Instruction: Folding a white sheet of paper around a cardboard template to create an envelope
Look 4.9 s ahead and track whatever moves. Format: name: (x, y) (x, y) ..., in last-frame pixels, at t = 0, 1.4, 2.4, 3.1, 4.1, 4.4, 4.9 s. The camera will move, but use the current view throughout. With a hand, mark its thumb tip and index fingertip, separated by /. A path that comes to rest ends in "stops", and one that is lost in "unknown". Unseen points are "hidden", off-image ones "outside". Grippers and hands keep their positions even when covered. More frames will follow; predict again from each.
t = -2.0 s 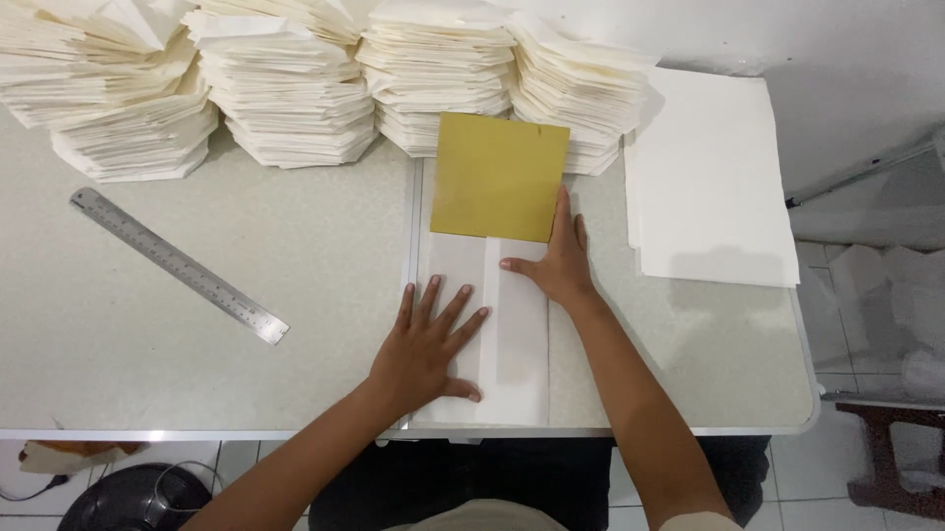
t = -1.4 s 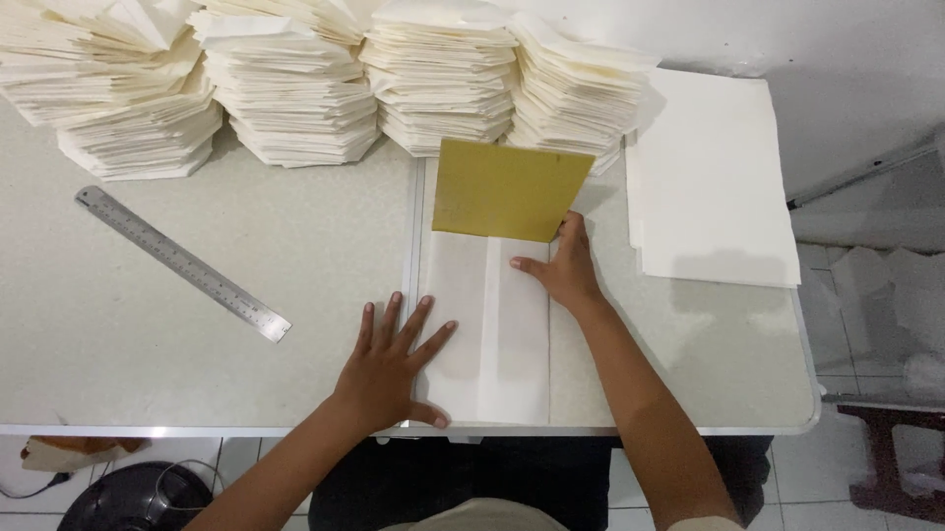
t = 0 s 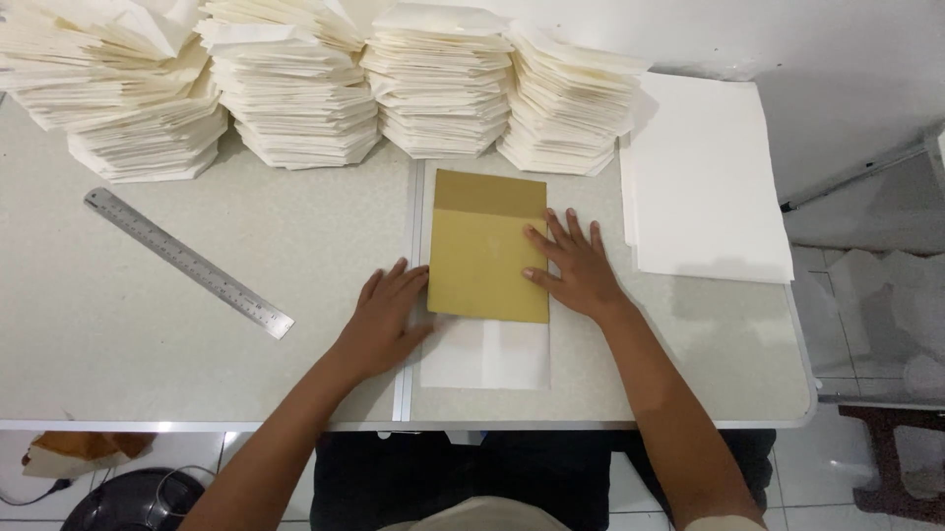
white paper sheet: (486, 348) (494, 349) (501, 345) (501, 341) (502, 341) (504, 334) (500, 318)
left hand: (435, 325)/(431, 278) (496, 297)/(468, 235) (497, 300)/(468, 236) (500, 290)/(468, 224) (500, 290)/(469, 226) (500, 291)/(469, 227) (496, 259)/(473, 233)
right hand: (525, 270)/(525, 230) (533, 338)/(538, 282) (445, 421)/(428, 353) (488, 430)/(494, 393) (440, 439)/(475, 374) (439, 435)/(481, 358) (436, 401)/(494, 314)

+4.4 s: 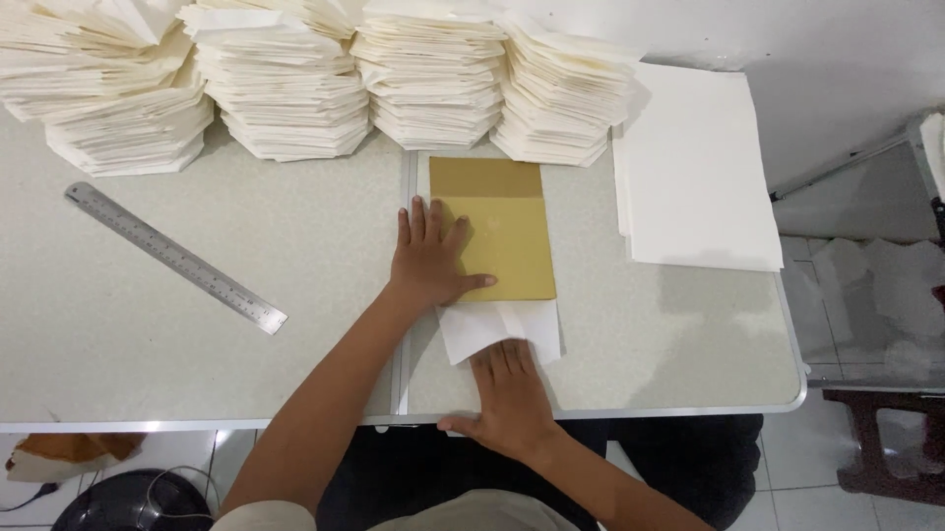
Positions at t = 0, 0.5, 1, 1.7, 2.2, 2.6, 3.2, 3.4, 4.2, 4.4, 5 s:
white paper sheet: (499, 324) (496, 308) (499, 299) stops
left hand: (495, 281)/(463, 218) (491, 249)/(466, 224) (507, 262)/(495, 268) (491, 246)/(480, 260) (485, 239)/(463, 233) (491, 235)/(462, 225) (497, 238)/(462, 223) (496, 238)/(463, 222) (495, 235)/(461, 215) stops
right hand: (436, 426)/(476, 349) (433, 392)/(490, 304) (442, 368)/(484, 299) (512, 257)/(522, 267) (498, 237)/(519, 240) (511, 251)/(527, 248) (496, 335)/(530, 281) (492, 344)/(529, 282) (495, 326)/(528, 278) (497, 293)/(528, 258) (502, 244)/(529, 227)

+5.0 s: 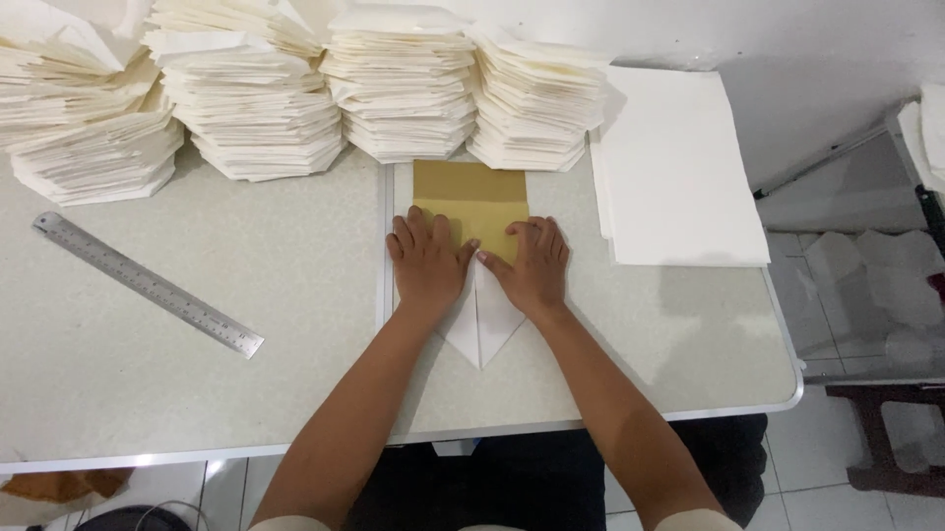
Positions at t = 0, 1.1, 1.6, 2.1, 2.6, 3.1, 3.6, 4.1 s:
left hand: (474, 240)/(441, 232) (471, 280)/(439, 243) (476, 351)/(439, 278) (480, 370)/(437, 275) (456, 270)/(447, 268) (460, 271)/(455, 270) (456, 265)/(445, 265) (452, 275)/(443, 272)
right hand: (482, 255)/(509, 236) (483, 253)/(507, 234) (483, 254)/(507, 235) (484, 255)/(504, 239) (490, 248)/(508, 265) (487, 250)/(501, 270) (480, 273)/(495, 285) (480, 277)/(494, 287)

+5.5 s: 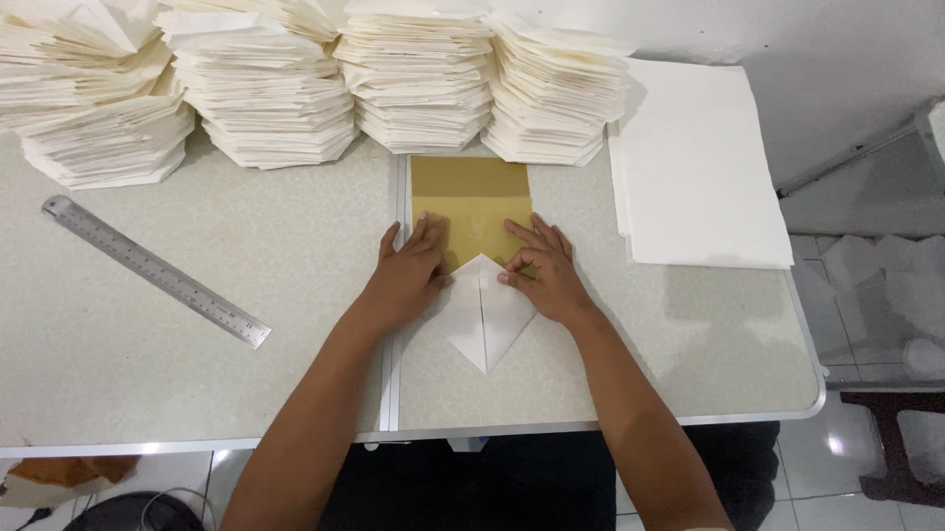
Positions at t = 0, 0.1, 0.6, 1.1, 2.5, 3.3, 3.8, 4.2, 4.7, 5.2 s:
white paper sheet: (483, 310) (483, 310) (488, 315) (497, 328) (484, 327) stops
left hand: (448, 281)/(444, 275) (447, 281)/(442, 275) (458, 285)/(455, 280) (468, 309)/(463, 300) (460, 308)/(468, 288) (457, 309)/(469, 293) (457, 308)/(466, 292) (455, 309)/(465, 293) (454, 304)/(466, 294) (452, 300)/(466, 284)
right hand: (496, 276)/(505, 276) (498, 275)/(505, 276) (497, 277)/(503, 277) (508, 293)/(507, 290) (483, 318)/(464, 306) (486, 338)/(470, 314) (498, 345)/(489, 301) (500, 344)/(496, 297) (484, 304)/(497, 258) (473, 320)/(492, 250)

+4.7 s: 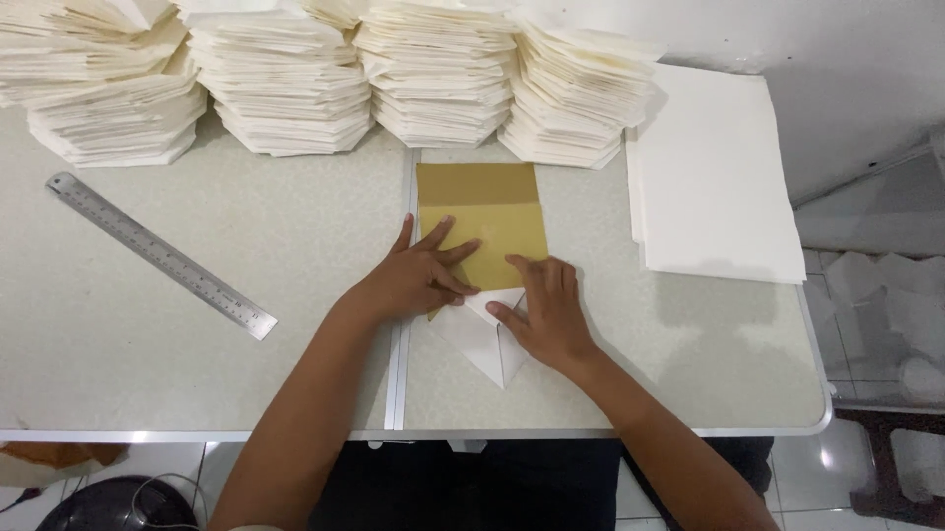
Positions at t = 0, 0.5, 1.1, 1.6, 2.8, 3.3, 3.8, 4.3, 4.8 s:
yellow cardboard template: (483, 236) (481, 235) (479, 231) (486, 221) (489, 220) (493, 220) (490, 217) (495, 219) (498, 214)
white paper sheet: (493, 329) (495, 327) (496, 324) (486, 315) (483, 313) (489, 312) (477, 305) (495, 300) (502, 287)
left hand: (464, 304)/(476, 295) (463, 300)/(477, 285) (477, 297)/(468, 294) (471, 281)/(460, 287) (491, 279)/(482, 286) (475, 285)/(462, 288) (467, 268)/(464, 271) (488, 358)/(501, 274) (491, 306)/(504, 294)
right hand: (493, 306)/(509, 260) (482, 321)/(504, 251) (483, 319)/(512, 293) (494, 292)/(507, 296) (489, 280)/(494, 288) (504, 278)/(514, 289) (479, 368)/(471, 300) (503, 315)/(489, 292) (522, 306)/(510, 296)

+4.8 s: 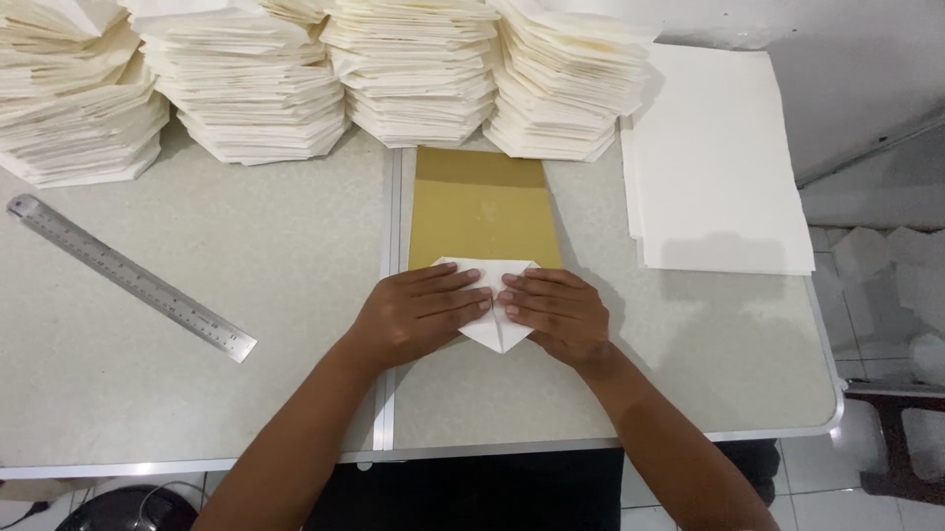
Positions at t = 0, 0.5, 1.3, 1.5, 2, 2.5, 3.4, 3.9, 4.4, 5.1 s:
left hand: (480, 322)/(492, 309) (482, 329)/(477, 328) (480, 320)/(473, 319) (479, 317)/(471, 318) (482, 305)/(471, 314) (481, 307)/(471, 311) (474, 305)/(475, 285) (472, 305)/(473, 286) (471, 306)/(472, 293) (477, 315)/(472, 306)
right hand: (513, 320)/(499, 311) (492, 331)/(494, 324) (482, 315)/(492, 318) (482, 314)/(492, 317) (482, 303)/(488, 310) (484, 300)/(487, 293) (458, 337)/(486, 255) (478, 322)/(497, 277) (501, 342)/(509, 289) (482, 308)/(491, 305)

